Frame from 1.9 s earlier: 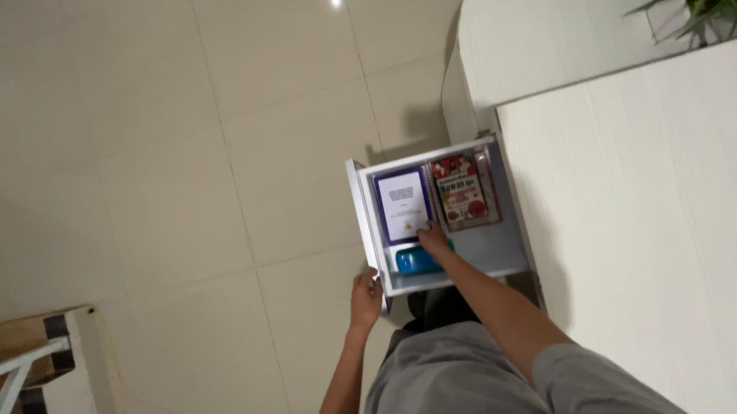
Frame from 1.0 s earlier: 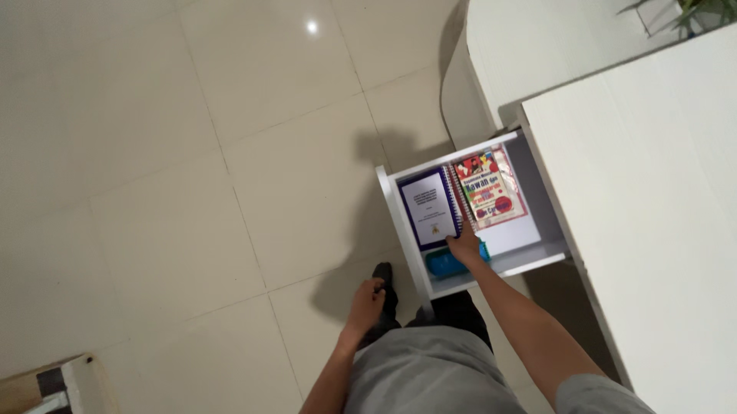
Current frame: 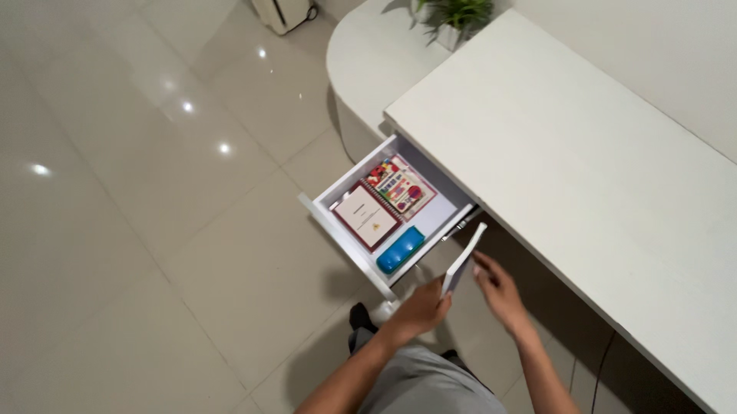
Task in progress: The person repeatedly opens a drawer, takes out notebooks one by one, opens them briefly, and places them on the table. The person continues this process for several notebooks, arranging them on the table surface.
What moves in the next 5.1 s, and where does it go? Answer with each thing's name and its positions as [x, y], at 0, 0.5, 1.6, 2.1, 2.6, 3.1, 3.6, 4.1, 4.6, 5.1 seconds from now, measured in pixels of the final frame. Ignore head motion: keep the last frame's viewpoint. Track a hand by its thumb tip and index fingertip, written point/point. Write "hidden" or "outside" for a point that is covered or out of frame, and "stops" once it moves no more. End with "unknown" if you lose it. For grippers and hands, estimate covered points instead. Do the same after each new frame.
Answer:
purple spiral notebook with white label: [463, 260] [549, 338] outside outside outside outside outside outside outside outside
left hand: [451, 294]/[451, 275] [530, 315]/[521, 330] outside outside outside outside outside outside outside outside
right hand: [475, 269]/[474, 254] [515, 341]/[533, 310] outside outside outside outside outside outside outside outside

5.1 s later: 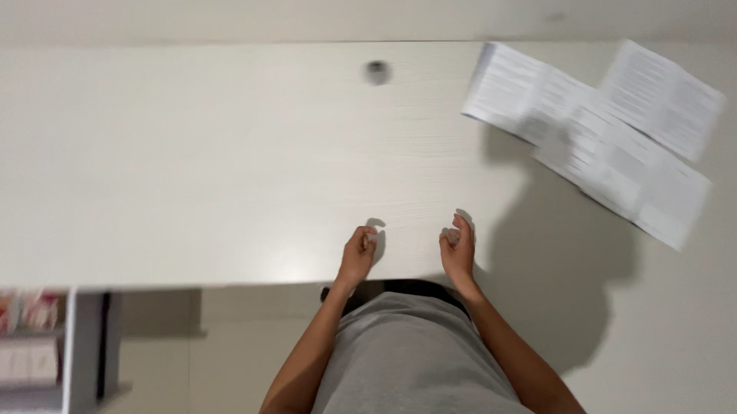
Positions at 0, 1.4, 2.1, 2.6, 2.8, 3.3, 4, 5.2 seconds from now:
maroon spiral notebook with pale label: [29, 363] [29, 363] [29, 363] [60, 373] [58, 379] [38, 395] outside outside
left hand: [374, 242]/[376, 237] outside [128, 396]/[127, 391] [98, 397]/[92, 390] [101, 391]/[97, 384] [128, 383]/[111, 374] outside [255, 385]/[260, 353]
right hand: [444, 236]/[457, 216] [196, 383]/[185, 369] [136, 362]/[130, 351] [125, 340]/[118, 323] [118, 345]/[116, 327] [102, 350]/[106, 340] [156, 413]/[130, 394] [255, 373]/[260, 372]

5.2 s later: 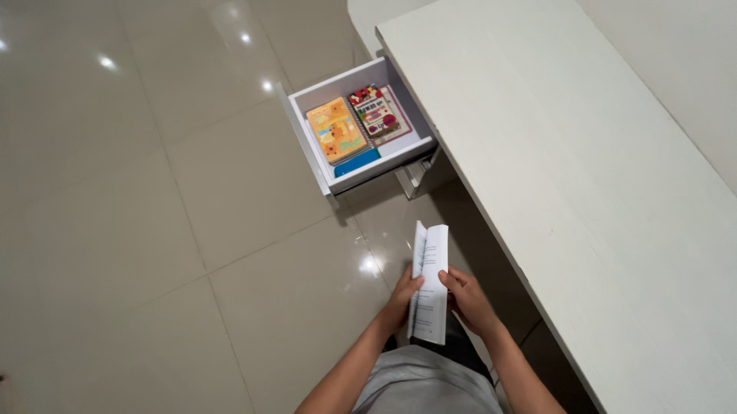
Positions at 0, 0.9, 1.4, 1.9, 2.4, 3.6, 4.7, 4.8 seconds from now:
maroon spiral notebook with pale label: [430, 283] [562, 302] [594, 327] [576, 296] [579, 273] outside outside outside
left hand: [422, 276]/[426, 258] [533, 280]/[548, 286] [559, 299]/[557, 290] [546, 247]/[532, 242] [555, 227]/[555, 224] outside/[673, 403] [528, 338]/[531, 331] [502, 323]/[504, 315]
right hand: [443, 273]/[428, 271] [599, 302]/[570, 292] [633, 342]/[602, 324] [612, 334]/[587, 313] [605, 329]/[586, 311] outside [589, 392]/[607, 381] [558, 368]/[572, 355]

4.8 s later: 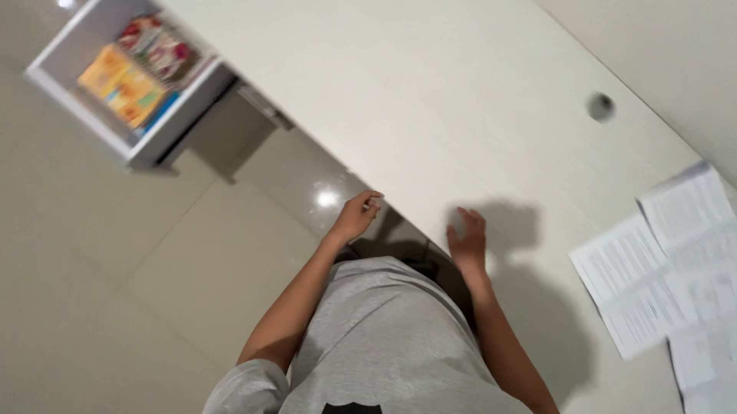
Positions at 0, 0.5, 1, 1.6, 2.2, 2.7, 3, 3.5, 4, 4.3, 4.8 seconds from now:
orange capybara spiral notebook: [122, 86] [122, 86] [122, 86] outside [15, 184] [44, 154] outside [22, 150] [164, 167] [181, 159] [239, 175]
left hand: [377, 205]/[380, 196] [234, 231]/[236, 221] [72, 269]/[74, 261] outside [28, 240]/[29, 235] [62, 209]/[17, 192] outside outside [119, 186]/[132, 177] [123, 176]/[156, 200] [230, 171]/[227, 196]
right hand: [449, 226]/[460, 209] [294, 203]/[290, 186] [97, 203]/[96, 191] [41, 194]/[56, 191] [54, 187]/[64, 188] [76, 155]/[79, 151] [48, 156]/[48, 157] [77, 156]/[77, 153] [156, 191]/[159, 144] [191, 207]/[202, 149] [246, 200]/[270, 165]

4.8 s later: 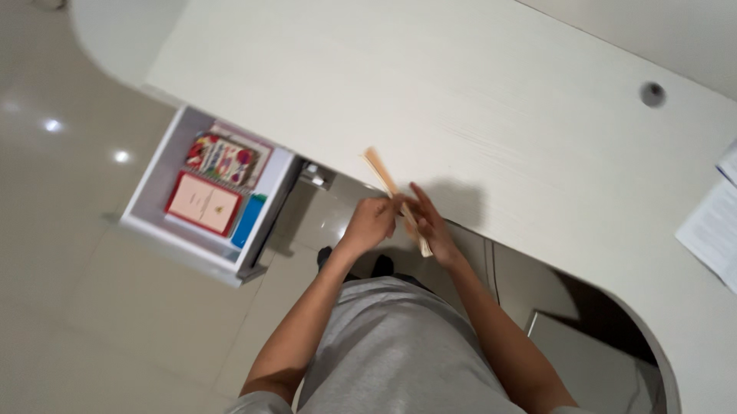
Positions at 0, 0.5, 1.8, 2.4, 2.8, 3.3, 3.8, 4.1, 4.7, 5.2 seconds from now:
orange capybara spiral notebook: [397, 201] [425, 169] [528, 110] [596, 140] [615, 142] [658, 119] [668, 125] [703, 176] stops
left hand: [401, 196]/[397, 225] [445, 166]/[427, 183] [482, 118]/[493, 90] [520, 137]/[539, 127] [514, 152]/[508, 137] [534, 143]/[536, 129] [456, 177]/[455, 169] [410, 222]/[407, 216] [290, 316]/[286, 310] [188, 314]/[177, 308]
right hand: [421, 223]/[414, 184] [444, 203]/[421, 194] [503, 168]/[508, 157] [568, 195]/[573, 188] [594, 211]/[600, 202] [644, 186]/[654, 183] [641, 185]/[672, 184] [515, 184]/[519, 171] [330, 269]/[324, 263] [189, 242]/[187, 233]

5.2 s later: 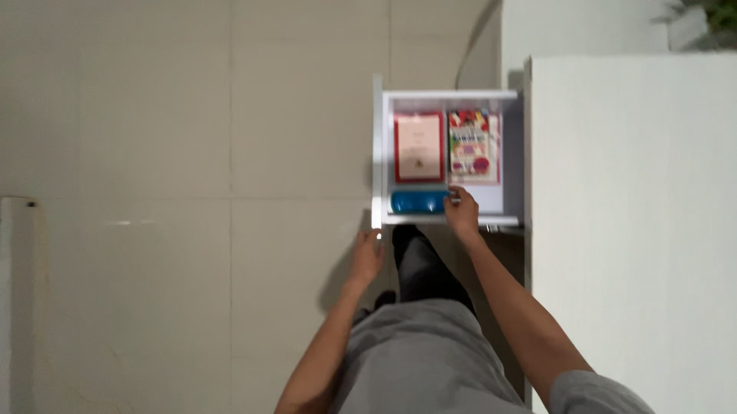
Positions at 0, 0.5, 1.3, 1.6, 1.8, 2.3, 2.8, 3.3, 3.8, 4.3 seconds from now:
red spiral notebook with pink label: [419, 146] [400, 132] [408, 143] [449, 207] [464, 294] [500, 397] outside outside outside outside
left hand: [382, 245]/[381, 228] [364, 196]/[352, 170] [370, 221]/[364, 205] [407, 272]/[410, 242] [436, 314]/[449, 284] [495, 407]/[499, 396] outside outside outside outside
right hand: [446, 198]/[450, 187] [405, 164]/[419, 161] [430, 154]/[431, 153] [478, 216]/[480, 216] [506, 279]/[502, 285] [521, 390]/[522, 360] outside outside outside outside

